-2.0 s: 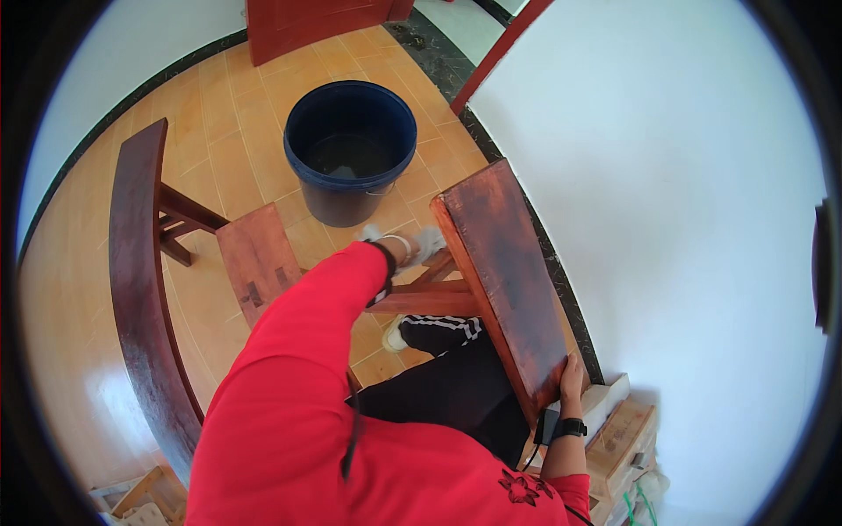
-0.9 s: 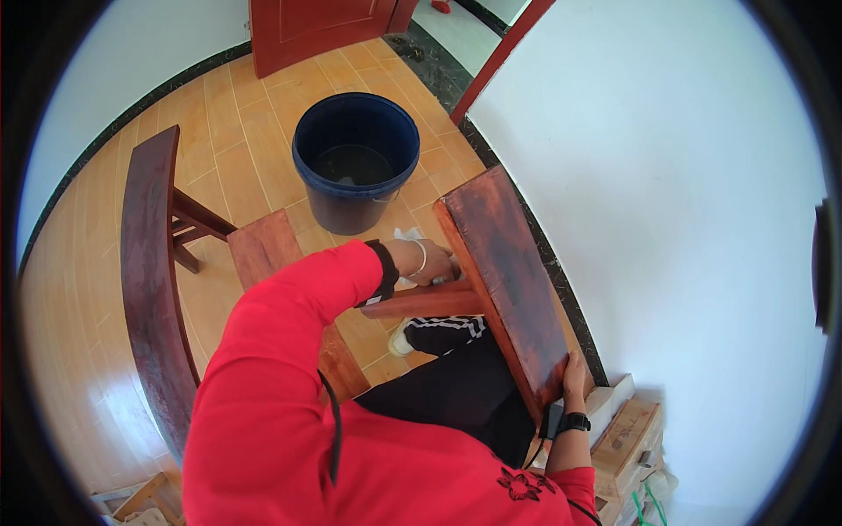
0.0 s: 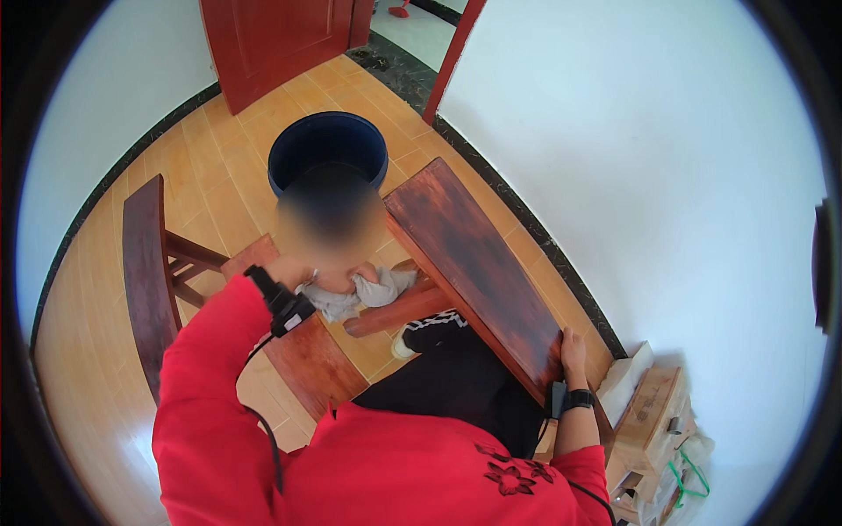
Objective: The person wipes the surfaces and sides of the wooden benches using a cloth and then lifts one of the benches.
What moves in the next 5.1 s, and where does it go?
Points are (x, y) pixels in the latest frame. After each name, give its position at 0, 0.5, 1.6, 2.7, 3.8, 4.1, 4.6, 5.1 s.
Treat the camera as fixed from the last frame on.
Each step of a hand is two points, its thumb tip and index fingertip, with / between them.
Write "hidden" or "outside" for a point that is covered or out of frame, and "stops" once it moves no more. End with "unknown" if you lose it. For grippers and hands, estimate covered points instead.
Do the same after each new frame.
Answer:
reddish-brown wooden bench: (507, 313) (521, 310) (513, 312) (529, 346) (577, 395) (562, 380) (546, 371) (543, 375)
white cloth: (362, 291) (446, 327) (319, 226) (437, 240) (554, 352) (553, 350) (596, 446) (599, 456)
left hand: (353, 293)/(376, 292) (449, 308)/(451, 299) (321, 240)/(323, 228) (403, 227)/(435, 205) (558, 345)/(587, 324) (515, 285)/(529, 262) (506, 282)/(522, 259) (485, 272)/(499, 251)
right hand: (569, 327)/(565, 341) (575, 323)/(569, 335) (571, 332)/(564, 343) (564, 328)/(554, 333) (542, 371)/(580, 334) (546, 376)/(569, 355) (590, 449)/(592, 465) (593, 451)/(592, 467)

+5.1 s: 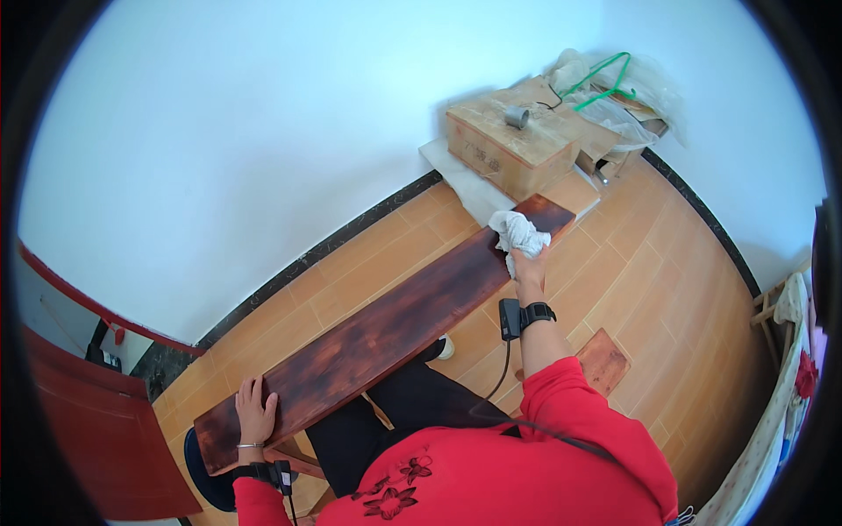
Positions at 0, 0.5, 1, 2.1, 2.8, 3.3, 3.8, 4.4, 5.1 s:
reddish-brown wooden bench: (392, 325) (393, 298) (384, 308) (422, 275) (418, 277) hidden hidden hidden hidden
white cloth: (517, 235) (490, 197) (480, 197) (575, 178) (513, 300) (509, 246) (536, 275) (537, 251) (517, 261)
left hand: (270, 399)/(256, 380) (282, 408)/(265, 391) (289, 423)/(266, 408) (367, 404)/(341, 349) (366, 403)/(342, 348) unknown
right hand: (506, 248)/(533, 240) (493, 213)/(519, 199) (478, 214)/(503, 200) (570, 175)/(585, 182) (515, 293)/(520, 283) (517, 263)/(508, 248) (543, 270)/(552, 255) (530, 248)/(536, 242) (494, 236)/(484, 231)

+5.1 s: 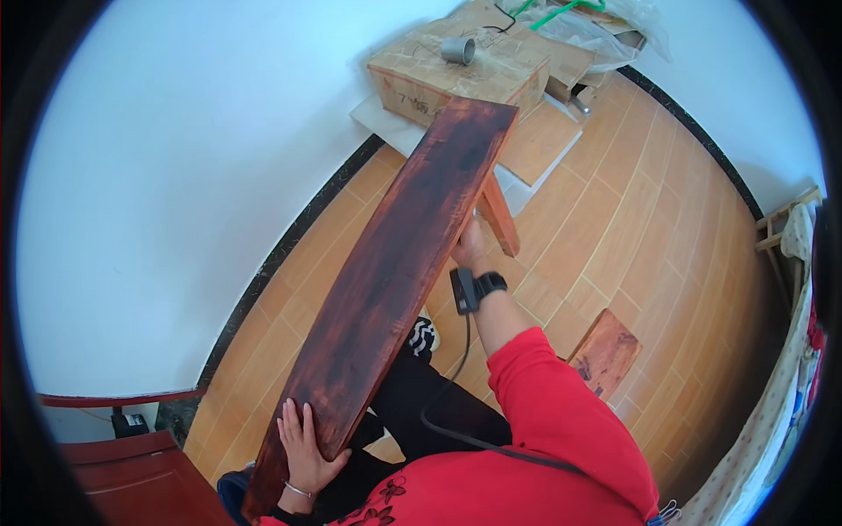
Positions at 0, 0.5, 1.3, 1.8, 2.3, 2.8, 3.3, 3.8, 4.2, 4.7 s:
reddish-brown wooden bench: hidden hidden (380, 287) (375, 294) (367, 320) (360, 348) (341, 350) (340, 374) (349, 346) (331, 402)
white cloth: (496, 233) (474, 257) (423, 316) (471, 250) (519, 213) (344, 287) (445, 121) (420, 231) (310, 371) (376, 219)
right hand: (462, 206)/(448, 202) (487, 250)/(475, 236) (413, 283)/(409, 271) (473, 253)/(484, 246) (539, 199)/(542, 187) (391, 327)/(356, 323) (486, 146)/(475, 129) (427, 299)/(412, 281) (335, 397)/(312, 389) (368, 228)/(369, 215)

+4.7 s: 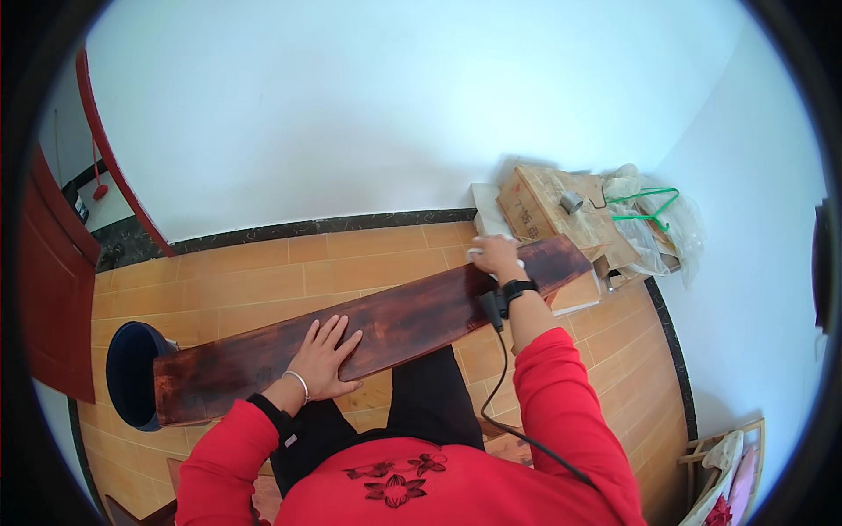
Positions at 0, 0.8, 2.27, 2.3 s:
reddish-brown wooden bench: (382, 329) (397, 363) stops
white cloth: (482, 254) (520, 313) (604, 313) (599, 313)
left hand: (359, 384)/(360, 333) (339, 415)/(346, 368) (344, 409)/(353, 364) (347, 408)/(356, 364)
right hand: (475, 254)/(478, 248) (509, 300)/(515, 296) (608, 314)/(612, 309) (602, 315)/(607, 310)

